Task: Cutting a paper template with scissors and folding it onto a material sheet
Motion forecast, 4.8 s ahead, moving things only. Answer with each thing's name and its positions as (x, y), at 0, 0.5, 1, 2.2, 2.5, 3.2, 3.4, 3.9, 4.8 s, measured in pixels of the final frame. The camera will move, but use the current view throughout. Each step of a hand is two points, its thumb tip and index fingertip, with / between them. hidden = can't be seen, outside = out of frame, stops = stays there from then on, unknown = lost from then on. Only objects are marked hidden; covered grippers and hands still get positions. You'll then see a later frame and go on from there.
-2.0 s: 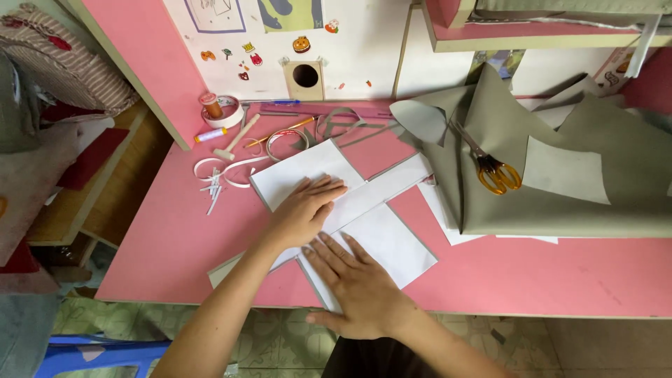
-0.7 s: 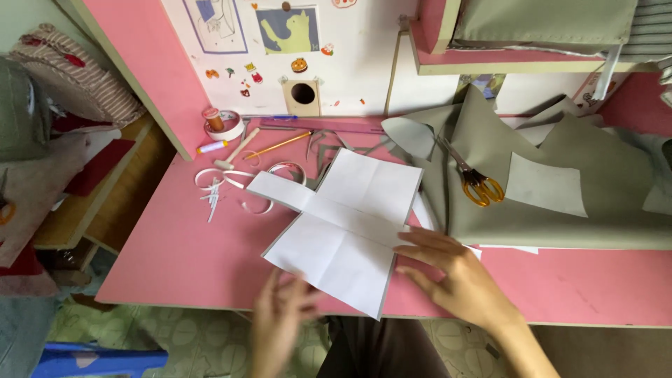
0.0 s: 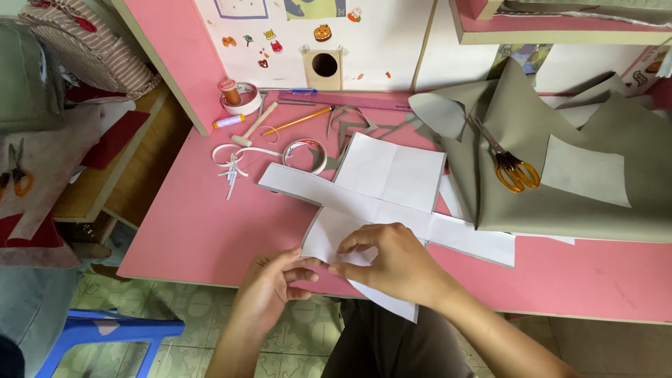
white paper template: (373, 212) (376, 200) (377, 194) (385, 198) (388, 205) (394, 199) (392, 198) (396, 192) (404, 185)
grey cut material sheet: hidden (347, 264) (342, 238) (367, 258) (378, 260) (372, 269) (372, 269) (372, 269) (420, 279)
left hand: (299, 250)/(305, 258) (320, 226)/(320, 225) (323, 243)/(329, 241) (365, 223)/(346, 154) (372, 224)/(343, 155) (377, 209)/(377, 178) (376, 219)/(380, 202) (372, 216)/(374, 197) (412, 238)/(421, 214)
right hand: (333, 270)/(340, 257) (333, 246)/(333, 235) (354, 222)/(355, 228) (430, 291)/(429, 264) (440, 277)/(427, 256) (436, 292)/(442, 257) (481, 253)/(481, 241) (476, 207)/(468, 204) (432, 256)/(433, 212)

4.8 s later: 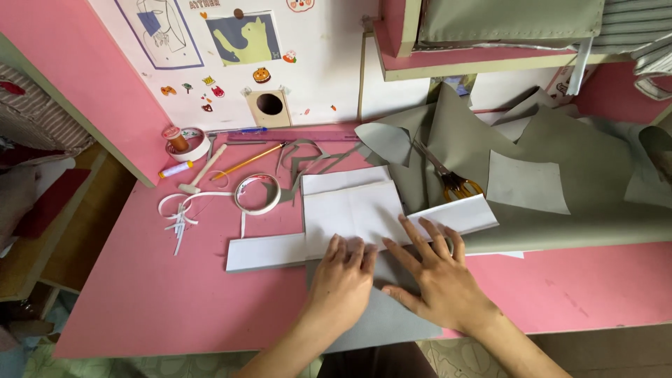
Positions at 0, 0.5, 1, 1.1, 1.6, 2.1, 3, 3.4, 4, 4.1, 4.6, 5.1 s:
white paper template: (352, 218) (354, 218) (352, 220) (352, 220) (365, 213) stops
grey cut material sheet: (380, 313) (371, 297) (368, 290) stops
thin white tape roll: (257, 193) (257, 193) (257, 193) (257, 193) (337, 180) (394, 153) (398, 164) (401, 164) (420, 198) (414, 208) (419, 209) (420, 211)
left hand: (365, 272)/(371, 246) (314, 279)/(323, 251) (265, 265)/(271, 253) (246, 233)/(248, 226) (317, 202)/(321, 196) (392, 178)/(375, 143) (386, 180)/(383, 172) (381, 178)/(383, 175) (308, 241)/(314, 237) (304, 250)/(310, 247) (306, 253)/(309, 249) (308, 246)/(308, 251)
right hand: (383, 291)/(381, 245) (402, 277)/(404, 241) (429, 266)/(411, 260) (427, 278)/(409, 266) (398, 255)/(396, 242) (396, 187)/(392, 185) (407, 187)/(397, 190) (407, 186)/(399, 186) (415, 223)/(412, 217) (410, 232)/(407, 225) (414, 233)/(414, 228) (415, 240)/(409, 234)

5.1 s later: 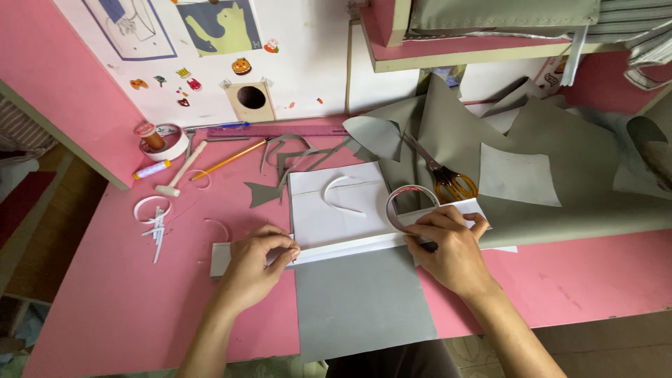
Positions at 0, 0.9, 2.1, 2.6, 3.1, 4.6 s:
thin white tape roll: (413, 208) (412, 214) (389, 95) (331, 132) (332, 156) (345, 172)
orange-handled scissors: (443, 174) (443, 174) (443, 174) (443, 174) (444, 173) (419, 168)
left hand: (296, 249)/(297, 254) (294, 255)/(298, 254) (233, 197)/(207, 167) (332, 170)/(332, 142) (324, 162)/(318, 145) (351, 186)/(343, 161)
right hand: (409, 238)/(402, 232) (407, 245)/(409, 238) (386, 150)/(381, 138) (378, 171)/(363, 159) (462, 190)/(466, 171) (445, 181)/(427, 155)

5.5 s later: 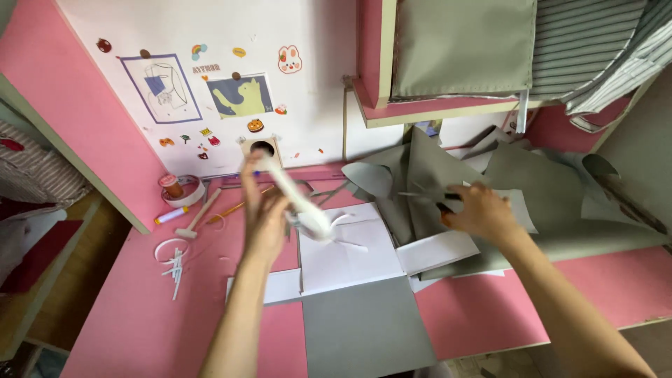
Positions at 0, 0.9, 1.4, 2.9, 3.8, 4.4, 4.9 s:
thin white tape roll: (313, 224) (167, 215) (157, 221) (235, 238) stops
orange-handled scissors: (445, 202) (433, 206) (433, 206) (433, 198) (381, 192) (381, 202) (377, 210)
cut strip of white tape: (284, 184) (146, 238) (138, 243) (285, 175) (341, 210) (341, 199) (329, 203)
curled white tape backing scrap: (344, 242) (309, 236) (201, 250) (181, 274) stops
left hand: (295, 185)/(262, 147) (156, 224)/(95, 220) (140, 227)/(71, 231) (318, 204)/(307, 193) (340, 224)/(326, 203) (346, 221)/(340, 215) (345, 216)/(345, 211)
right hand: (445, 217)/(449, 187) (311, 241)/(310, 239) (221, 267)/(230, 265) (457, 223)/(445, 195) (365, 212)/(367, 189) (361, 229)/(365, 206) (360, 228)/(363, 212)

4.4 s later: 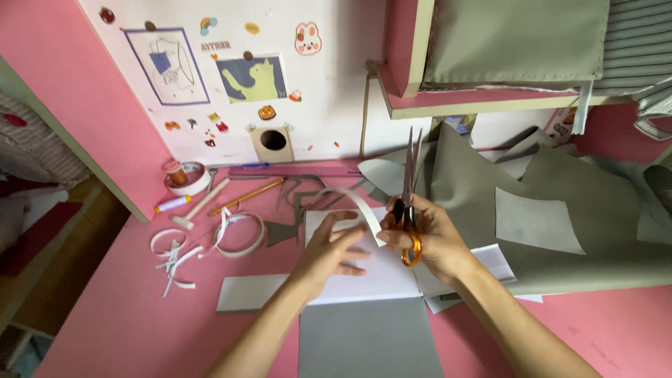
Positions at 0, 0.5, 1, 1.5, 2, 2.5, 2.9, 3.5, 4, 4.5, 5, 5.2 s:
orange-handled scissors: (406, 208) (400, 217) (390, 219) (379, 231) (376, 244) (367, 252) (368, 253) (367, 253) (367, 251) (371, 245) stops
cut strip of white tape: (359, 202) (344, 205) (305, 188) (286, 189) (289, 182) (294, 176) (295, 174) (298, 174) (299, 175) (280, 163) (292, 173) (293, 175)
left hand: (363, 227)/(356, 219) (362, 222)/(362, 217) (325, 209)/(303, 188) (305, 206)/(298, 195) (299, 197)/(280, 179) (315, 205)/(288, 172) (322, 206)/(295, 174) (321, 206)/(296, 173) (317, 201)/(296, 176) (314, 203)/(280, 166) (312, 201)/(285, 169) (314, 201)/(286, 170)
right hand: (380, 239)/(387, 211) (379, 237)/(384, 218) (371, 233)/(376, 224) (368, 254)/(370, 234) (363, 264)/(360, 243) (358, 271)/(348, 256) (356, 270)/(347, 255) (354, 272)/(347, 256) (353, 269)/(349, 255) (359, 262)/(351, 241) stops

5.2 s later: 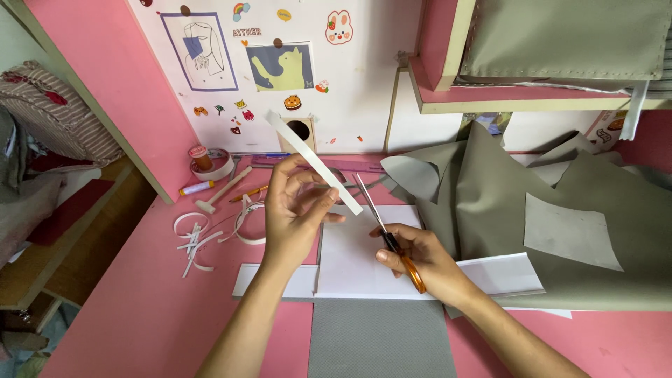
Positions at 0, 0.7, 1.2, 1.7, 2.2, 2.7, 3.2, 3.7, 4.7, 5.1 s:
left hand: (335, 191)/(309, 158) (336, 195)/(312, 161) (348, 204)/(315, 160) (342, 198)/(308, 158) (341, 197)/(301, 154) (347, 203)/(316, 158) (350, 207)/(321, 161) (349, 208)/(322, 161) (342, 196)/(320, 164) (321, 180)/(308, 163)
right hand: (378, 253)/(369, 235) (373, 267)/(364, 248) (369, 267)/(362, 248) (370, 261)/(366, 247) (374, 258)/(365, 238) (373, 263)/(364, 240) (374, 264)/(364, 241) (371, 267)/(364, 244) (366, 266)/(363, 245) (364, 268)/(361, 247)

